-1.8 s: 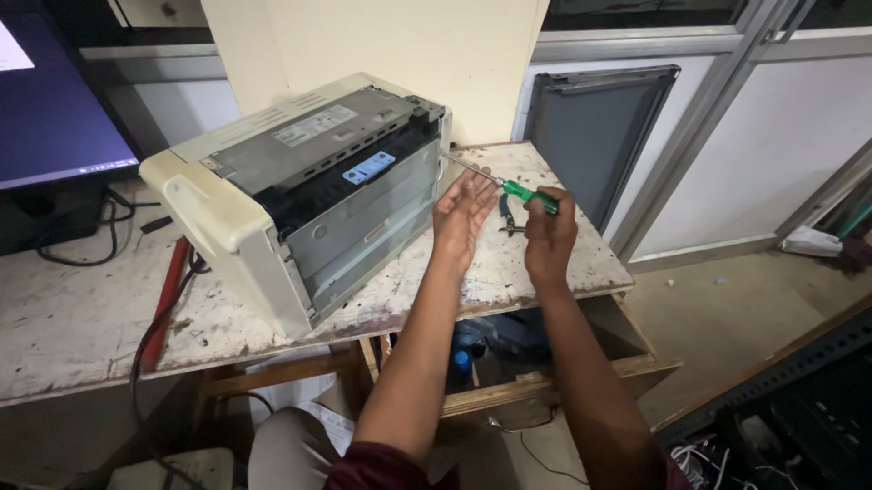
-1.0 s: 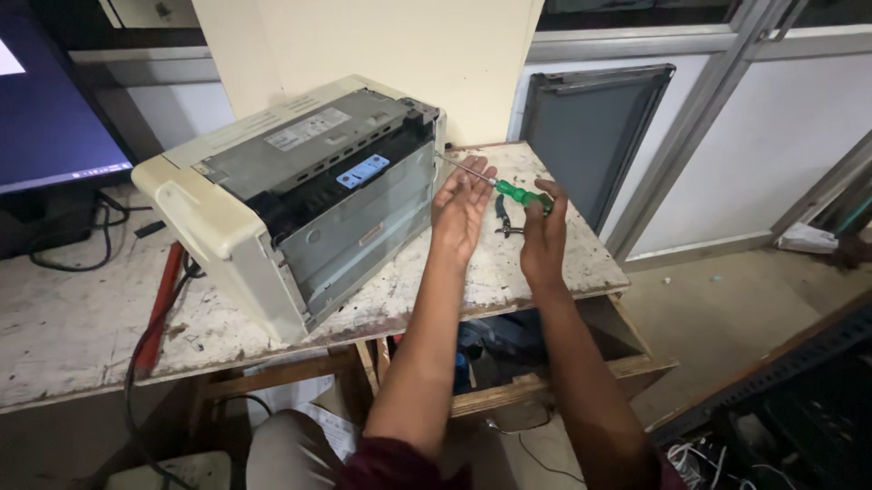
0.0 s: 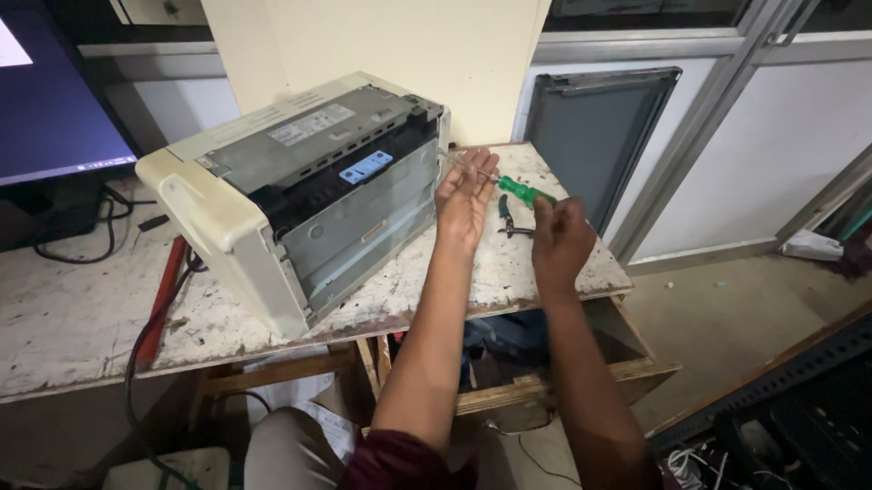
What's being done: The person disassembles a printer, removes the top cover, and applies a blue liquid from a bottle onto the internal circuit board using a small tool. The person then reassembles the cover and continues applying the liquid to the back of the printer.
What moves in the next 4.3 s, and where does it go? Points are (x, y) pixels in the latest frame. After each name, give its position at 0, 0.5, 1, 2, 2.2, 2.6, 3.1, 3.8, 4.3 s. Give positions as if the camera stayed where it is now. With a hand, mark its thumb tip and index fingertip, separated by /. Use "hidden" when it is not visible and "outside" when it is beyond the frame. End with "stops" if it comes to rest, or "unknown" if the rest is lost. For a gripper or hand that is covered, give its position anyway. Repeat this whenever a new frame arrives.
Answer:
beige laser printer: (304, 196) (304, 196) (304, 196) (304, 196) (304, 196) (304, 196) (315, 208) (357, 194) (383, 210)
green-handled screwdriver: (507, 184) (507, 183) (503, 177) (501, 181) (498, 183) (510, 195) (273, 243) (379, 272) (436, 252)
beige printer side cover: (222, 245) (222, 245) (222, 245) (222, 245) (222, 245) (222, 245) (245, 267) (288, 253) (356, 274)
left hand: (472, 167)/(477, 154) (473, 163)/(477, 157) (472, 160)/(474, 159) (465, 158)/(468, 161) (467, 162)/(468, 162) (371, 239)/(352, 244) (232, 250)/(179, 207) (269, 237)/(204, 173) (338, 259)/(258, 195)
right hand: (540, 202)/(552, 215) (543, 198)/(547, 205) (538, 204)/(549, 186) (523, 204)/(540, 199) (517, 202)/(535, 221) (551, 199)/(559, 197) (273, 267)/(293, 201) (352, 284)/(402, 209) (418, 243)/(443, 207)

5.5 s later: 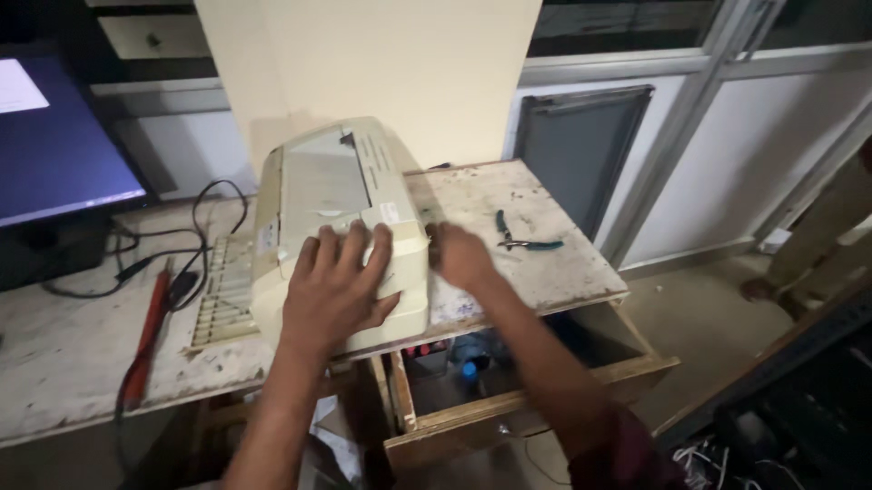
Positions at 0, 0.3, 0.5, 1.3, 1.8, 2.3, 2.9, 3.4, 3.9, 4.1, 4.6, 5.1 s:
beige laser printer: (341, 229) (345, 221) (343, 225) (344, 232) (344, 231) (348, 236) (346, 254) (350, 246) stops
beige printer side cover: (347, 297) (350, 284) (352, 288) (354, 293) (356, 294) (369, 293) (350, 303) (372, 291) (370, 294) (370, 296) (364, 296) (359, 297)
printer's hinged top lid: (324, 184) (329, 170) (322, 175) (322, 179) (323, 179) (324, 184) (361, 135) (383, 146) stops
left hand: (393, 291)/(381, 227) (397, 287)/(373, 216) (395, 292)/(366, 219) (396, 293)/(373, 224) (404, 293)/(369, 234) (327, 270)/(273, 250) (439, 219)/(397, 141) (349, 243)/(333, 258) (355, 241)/(347, 244) (354, 236)/(345, 247) (355, 231)/(348, 230) (354, 229)/(329, 250)
right hand: (428, 253)/(434, 242) (435, 260)/(436, 238) (437, 250)/(429, 247) (407, 327)/(424, 278) (410, 329)/(419, 275) (410, 326)/(423, 283) (414, 327)/(427, 284) (446, 286)/(437, 285) (417, 330)/(429, 290) stops

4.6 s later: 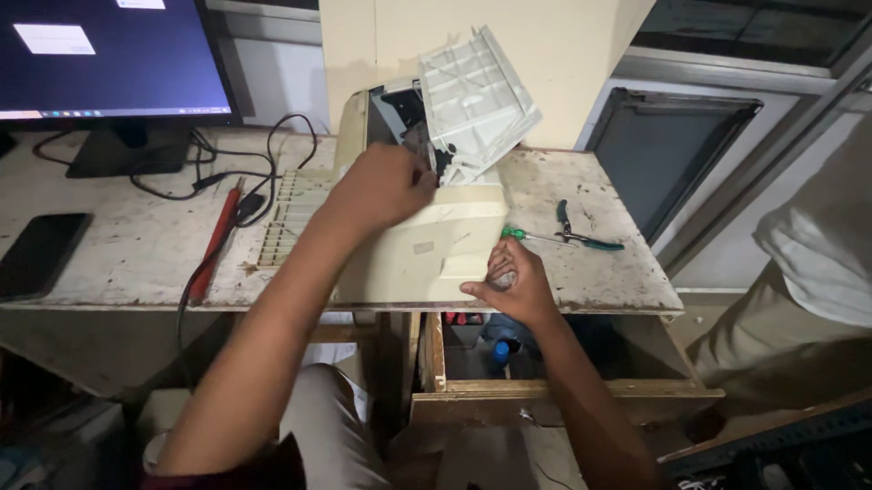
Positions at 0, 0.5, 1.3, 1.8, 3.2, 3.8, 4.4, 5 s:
beige printer side cover: (422, 249) (418, 249) (410, 263) (404, 267) (609, 300) (538, 182) stops
left hand: (433, 181)/(424, 180) (431, 179)/(403, 196) (334, 239)/(327, 197) (352, 271)/(323, 241) (304, 236)/(293, 209) (336, 250)/(326, 229) (314, 236)/(319, 232) (307, 230)/(318, 232)
right hand: (464, 288)/(484, 255) (462, 288)/(484, 258) (460, 319)/(473, 268) (456, 317)/(471, 270) (675, 319)/(706, 282) (569, 219)/(578, 193) (556, 211)/(562, 209) (519, 275)/(522, 271)

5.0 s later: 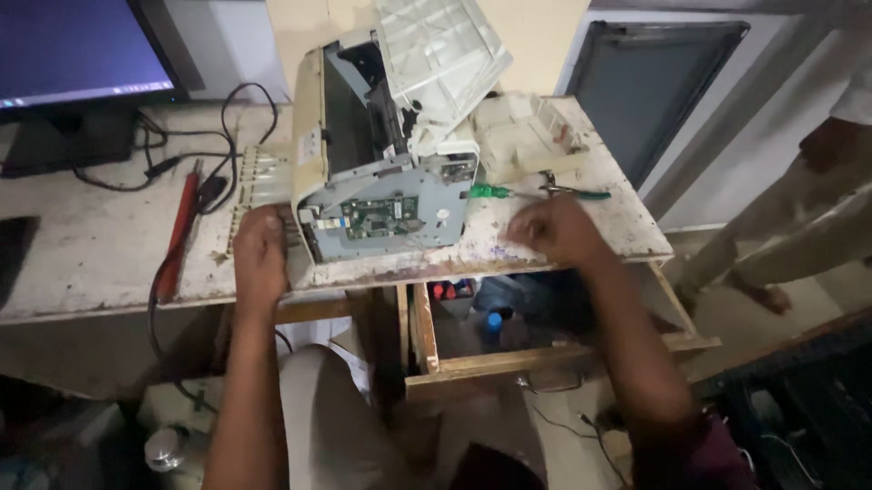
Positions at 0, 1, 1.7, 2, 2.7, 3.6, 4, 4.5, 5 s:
small blue bottle: (493, 325) (474, 287) (446, 283) (438, 278) (439, 277) (444, 277) (445, 276) (454, 285) (480, 294)
dark blue cloth: (529, 295) (529, 295) (529, 295) (529, 295) (529, 295) (541, 305) (669, 300) (578, 297) (578, 297)
left hand: (272, 212)/(286, 212) (487, 307)/(475, 261) (467, 290)/(458, 277) (457, 288)/(449, 272) (460, 287)/(450, 276) (467, 288)/(455, 271) (465, 287)/(454, 267) (473, 296)/(461, 275) (489, 305)/(476, 280)
right hand: (505, 238)/(508, 233) (490, 264)/(486, 248) (557, 347)/(546, 344) (559, 340)/(551, 340) (586, 308)/(579, 318) (583, 314)/(570, 309) (727, 267)/(718, 245) (608, 337)/(571, 282) (550, 240)/(582, 173)

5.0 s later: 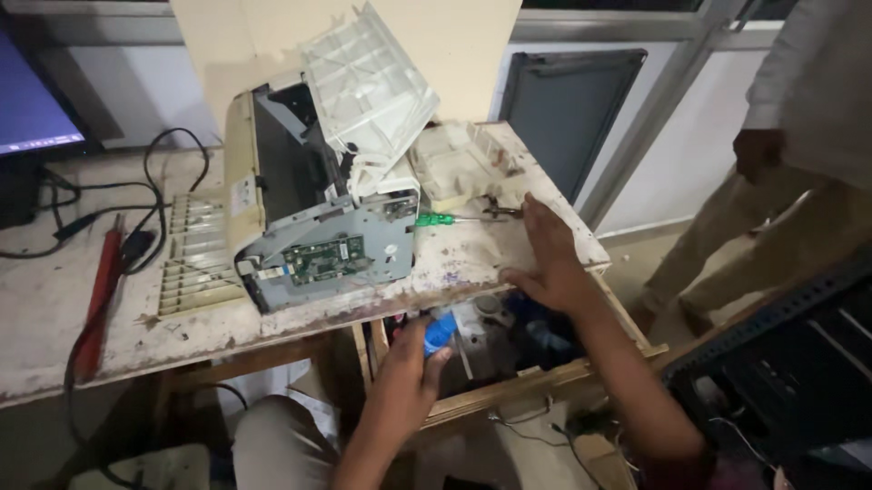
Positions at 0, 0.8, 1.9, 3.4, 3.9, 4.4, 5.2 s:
small blue bottle: (437, 335) (433, 307) (395, 329) (374, 414) (376, 413) (406, 376) (413, 411)
dark blue cloth: (545, 333) (545, 333) (545, 333) (525, 411) (515, 401) (527, 408) (538, 338)
left hand: (446, 348)/(430, 323) (445, 320)/(429, 290) (408, 346)/(390, 320) (388, 419)/(390, 398) (388, 417)/(394, 399) (422, 390)/(421, 370) (437, 421)/(425, 398)
right hand: (500, 275)/(523, 208) (514, 240)/(517, 229) (494, 256)/(499, 248) (504, 365)/(502, 331) (525, 428)/(502, 364) (521, 430)/(486, 428) (569, 354)/(540, 333)

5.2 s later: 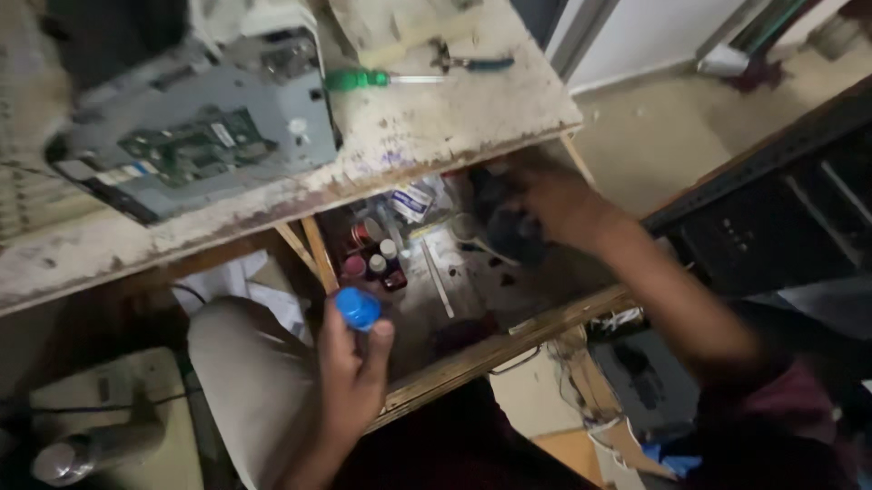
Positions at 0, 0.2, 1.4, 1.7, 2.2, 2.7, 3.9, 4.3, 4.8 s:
small blue bottle: (358, 312) (345, 347) (362, 326) (339, 304) (331, 290) (315, 290) (251, 305) (228, 266) (338, 209)
dark blue cloth: (504, 218) (504, 215) (525, 258) (525, 258) (525, 258) (525, 258) hidden hidden hidden
thin flat metal tool: (437, 279) (437, 279) (464, 332) (448, 223) (397, 153) (376, 172) (384, 156) (392, 180) (412, 154)
left hand: (386, 321)/(372, 295) (371, 358)/(356, 321) (381, 336)/(374, 307) (363, 316)/(349, 280) (353, 303)/(339, 266) (359, 262)/(338, 271) (249, 312)/(235, 278) (261, 268)/(212, 254) (364, 216)/(337, 179)
right hand: (541, 230)/(508, 210) (527, 218)/(509, 204) (470, 320)/(466, 318) (459, 229)/(454, 217) (428, 170)/(425, 149) (399, 191)/(392, 168) (393, 184)/(395, 158) (412, 172)/(377, 153) (403, 155)/(394, 154)

